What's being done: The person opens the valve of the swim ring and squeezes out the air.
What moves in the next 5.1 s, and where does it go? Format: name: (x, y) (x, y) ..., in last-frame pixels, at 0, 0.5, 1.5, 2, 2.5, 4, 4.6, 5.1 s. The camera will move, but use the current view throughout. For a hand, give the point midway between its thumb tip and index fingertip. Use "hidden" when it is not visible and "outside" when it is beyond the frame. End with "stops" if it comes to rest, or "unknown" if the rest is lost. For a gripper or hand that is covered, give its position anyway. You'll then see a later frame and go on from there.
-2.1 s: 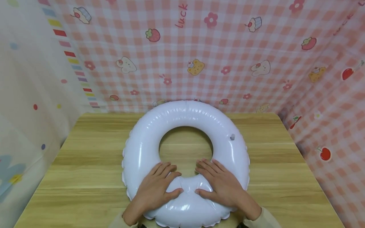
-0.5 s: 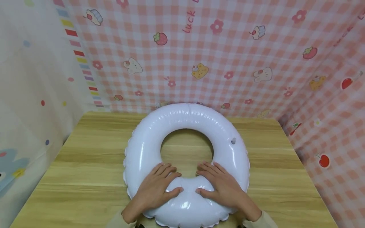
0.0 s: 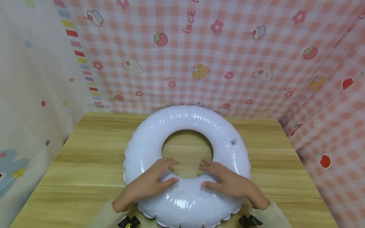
left hand: (178, 168) (181, 126) (185, 107) (184, 111) (184, 112) (184, 116) stops
right hand: (199, 172) (199, 135) (192, 110) (191, 113) (191, 115) (190, 118) (190, 118) unknown

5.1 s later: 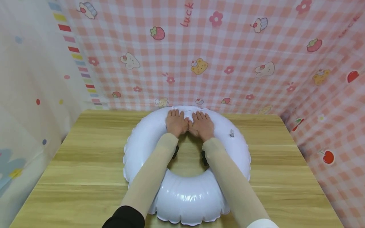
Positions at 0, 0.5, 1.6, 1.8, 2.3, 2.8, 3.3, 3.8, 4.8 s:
left hand: (184, 113) (184, 114) (184, 118) (183, 118) (184, 119) (184, 120) (184, 118) (184, 112) (173, 102)

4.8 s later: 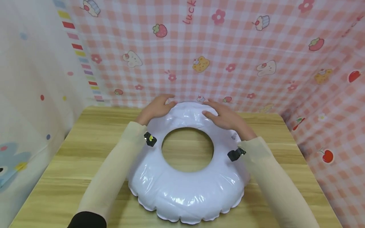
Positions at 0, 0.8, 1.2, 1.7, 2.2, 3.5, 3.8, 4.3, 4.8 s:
left hand: (175, 100) (153, 128) (156, 135) unknown
right hand: (202, 108) (220, 132) (219, 136) (218, 136) stops

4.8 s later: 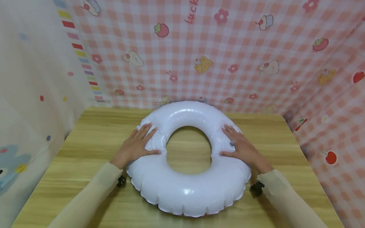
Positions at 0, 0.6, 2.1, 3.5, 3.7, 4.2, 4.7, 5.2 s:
left hand: (159, 139) (158, 137) (175, 172) (177, 176) stops
right hand: (219, 140) (222, 136) (204, 171) (202, 173) stops

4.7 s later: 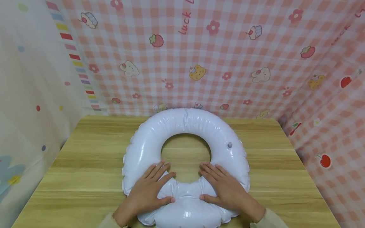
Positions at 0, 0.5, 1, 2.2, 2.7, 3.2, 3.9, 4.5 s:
left hand: (175, 182) (174, 182) (174, 181) (187, 185) stops
right hand: (199, 180) (198, 180) (199, 179) (188, 187) stops

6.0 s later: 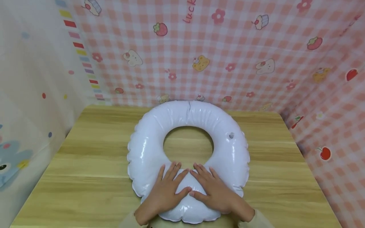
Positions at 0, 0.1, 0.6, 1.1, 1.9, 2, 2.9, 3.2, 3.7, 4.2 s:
left hand: (188, 175) (187, 175) (173, 157) (166, 161) unknown
right hand: (190, 177) (191, 178) (205, 164) (210, 163) stops

